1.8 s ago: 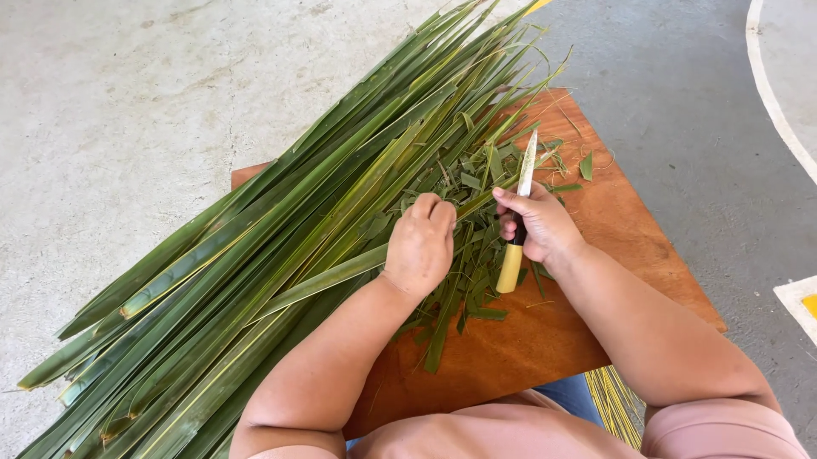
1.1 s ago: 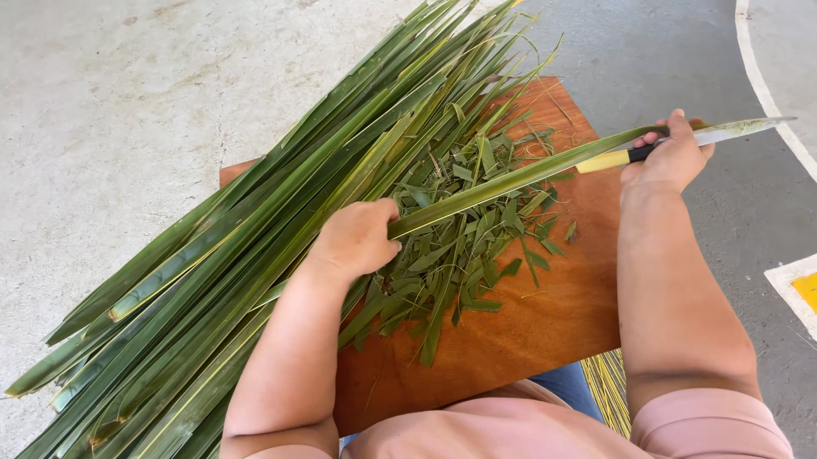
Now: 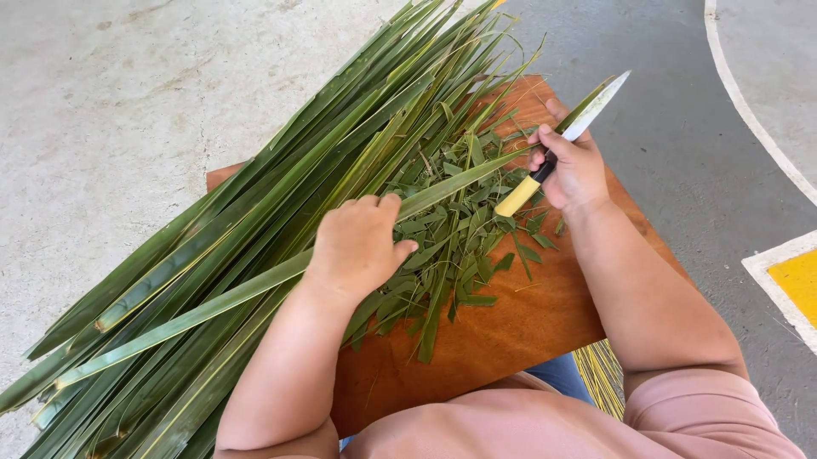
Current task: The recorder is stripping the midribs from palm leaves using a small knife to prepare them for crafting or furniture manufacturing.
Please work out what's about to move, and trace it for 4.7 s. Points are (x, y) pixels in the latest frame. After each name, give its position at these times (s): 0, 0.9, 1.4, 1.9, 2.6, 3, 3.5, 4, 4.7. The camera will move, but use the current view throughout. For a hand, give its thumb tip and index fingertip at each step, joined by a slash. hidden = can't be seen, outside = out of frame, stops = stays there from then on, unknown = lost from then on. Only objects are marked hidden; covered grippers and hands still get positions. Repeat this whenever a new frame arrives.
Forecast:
small knife with yellow and black handle: (562, 144) (554, 149) (528, 169) (512, 184) stops
long green palm leaf: (334, 250) (316, 259) (284, 308) (298, 296) (309, 282) stops
left hand: (413, 251)/(388, 213) (420, 230)/(395, 216) (436, 219)/(422, 227) (435, 229)/(429, 224) (424, 222)/(415, 217) (424, 225)/(415, 217) (423, 226)/(415, 218) (423, 227)/(417, 220) (421, 216)/(410, 204)
right hand: (544, 129)/(551, 103) (530, 139)/(537, 105) (503, 170)/(500, 125) (486, 189)/(478, 146) stops

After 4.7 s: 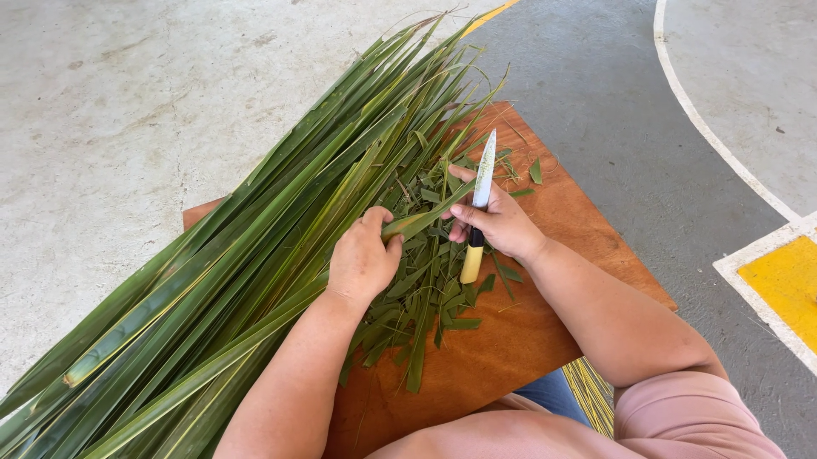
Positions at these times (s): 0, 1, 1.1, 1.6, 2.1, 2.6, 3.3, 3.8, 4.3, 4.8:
small knife with yellow and black handle: (480, 207) (480, 205) (480, 205) (482, 205) (477, 216) (459, 245) (451, 254) (455, 251) (452, 244) (478, 211)
long green palm leaf: (288, 307) (289, 307) (290, 307) (280, 327) (275, 343) (272, 349) (250, 369) (239, 377) (235, 372) (240, 364)
left hand: (397, 239)/(386, 227) (397, 238)/(389, 219) (397, 238)/(389, 219) (393, 227)/(382, 231) (405, 228)/(400, 226) (410, 238)/(416, 221) (422, 234)/(426, 230) (416, 228)/(421, 239) (418, 231)/(425, 244) (417, 231)/(420, 249)
right hand: (454, 207)/(451, 169) (453, 206)/(452, 167) (453, 206)/(452, 166) (457, 204)/(459, 164) (459, 214)/(445, 182) (444, 238)/(435, 211) (435, 251)/(415, 221) (441, 252)/(420, 222) (436, 249)/(424, 218) (463, 209)/(456, 172)

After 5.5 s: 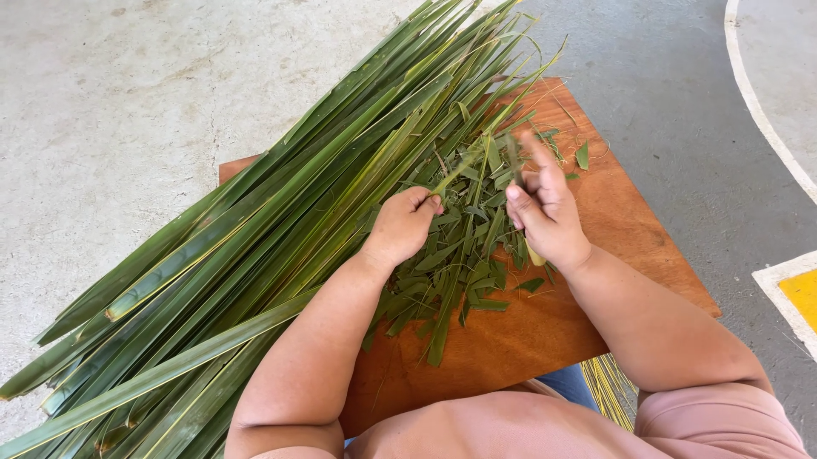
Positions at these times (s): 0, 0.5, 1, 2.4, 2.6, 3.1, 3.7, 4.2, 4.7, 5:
small knife with yellow and black handle: (522, 194) (489, 237) (487, 241) (492, 226) (496, 221) (514, 210) (507, 223) (518, 213) (543, 199) (553, 187)
long green palm leaf: (269, 319) (271, 323) (281, 324) (283, 330) (284, 331) (285, 333) (299, 316) (300, 309) stops
left hand: (436, 198)/(438, 210) (437, 205)/(436, 209) (447, 210)/(442, 212) (449, 213)/(445, 207) (448, 208)/(443, 207) (447, 209)/(442, 210) (457, 218)/(454, 218) (454, 221)/(452, 217) (445, 217)/(442, 218) (440, 213)/(435, 215)
right hand: (507, 194)/(516, 142) (468, 235)/(458, 193) (469, 232)/(456, 199) (469, 227)/(472, 191) (477, 217)/(474, 179) (498, 196)/(495, 157) (479, 203)/(472, 187) (498, 196)/(499, 185) (531, 179)/(531, 167) (544, 167)/(549, 154)

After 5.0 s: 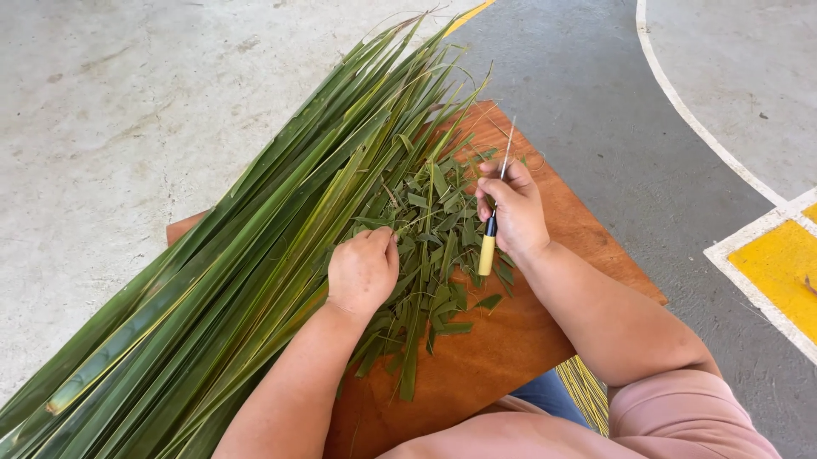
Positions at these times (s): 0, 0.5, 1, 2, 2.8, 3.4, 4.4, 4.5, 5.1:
small knife with yellow and black handle: (497, 199) (464, 214) (461, 217) (457, 222) (456, 230) (447, 260) (440, 251) (436, 248) (452, 214)
long green palm leaf: (263, 352) (258, 355) (258, 359) (256, 356) (255, 362) (247, 380) (237, 377) (236, 374) (231, 379)
left hand: (393, 237)/(389, 240) (393, 238)/(390, 240) (397, 240)/(395, 243) (394, 240)/(391, 242) (395, 230)/(391, 240) (407, 233)/(411, 242) (399, 234)/(404, 248) stops
right hand: (485, 181)/(487, 168) (439, 217)/(439, 193) (438, 222)/(441, 211) (434, 228)/(432, 205) (436, 235)/(427, 203) (424, 250)/(402, 217) (420, 258)/(409, 238) (420, 256)/(410, 229) (439, 224)/(429, 183)

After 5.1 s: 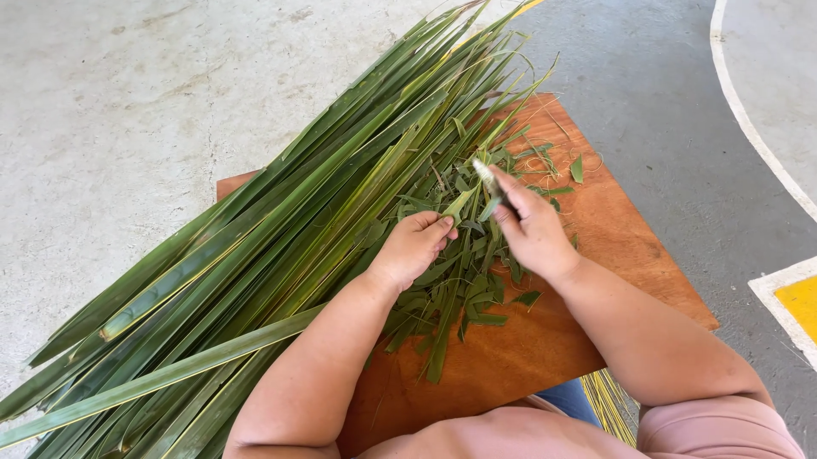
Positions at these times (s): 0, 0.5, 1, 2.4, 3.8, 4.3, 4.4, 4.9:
small knife with yellow and black handle: (507, 204) (489, 258) (486, 258) (493, 253) (483, 244) (497, 209) (511, 212) (506, 229)
left hand: (450, 220)/(455, 234) (439, 220)/(437, 224) (445, 226)/(439, 228) (448, 220)/(453, 226) (445, 221)/(451, 228) (450, 224)/(452, 238) (450, 225)/(451, 239) (457, 239)/(454, 247)
right hand: (491, 212)/(488, 170) (467, 250)/(455, 214) (462, 249)/(450, 220) (472, 241)/(451, 210) (464, 250)/(457, 213) (482, 216)/(483, 177) (490, 203)/(491, 160) (483, 219)/(488, 219)

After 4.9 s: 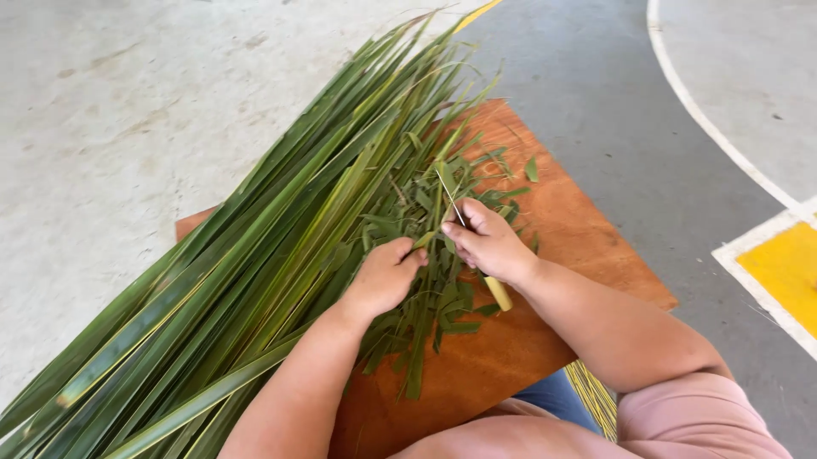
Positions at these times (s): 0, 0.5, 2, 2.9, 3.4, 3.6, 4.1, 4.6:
small knife with yellow and black handle: (468, 237) (483, 234) (454, 269) (453, 229) (460, 248) (456, 253) (449, 259) (449, 263)
long green palm leaf: (258, 367) (263, 365) (254, 367) (270, 357) (261, 358) (264, 356) (238, 381) (226, 395)
left hand: (423, 253)/(421, 261) (388, 231)/(388, 237) (402, 239)/(400, 231) (401, 240)/(400, 229) (397, 232)/(393, 237) (413, 237)/(407, 243) (398, 229)/(388, 245) (402, 230)/(411, 241)
right hand: (445, 230)/(450, 230) (463, 204)/(467, 209) (432, 257)/(421, 225) (442, 236)/(438, 208) (446, 224)/(424, 213) (438, 233)/(417, 215) (437, 244)/(425, 208) (431, 264)/(418, 230)

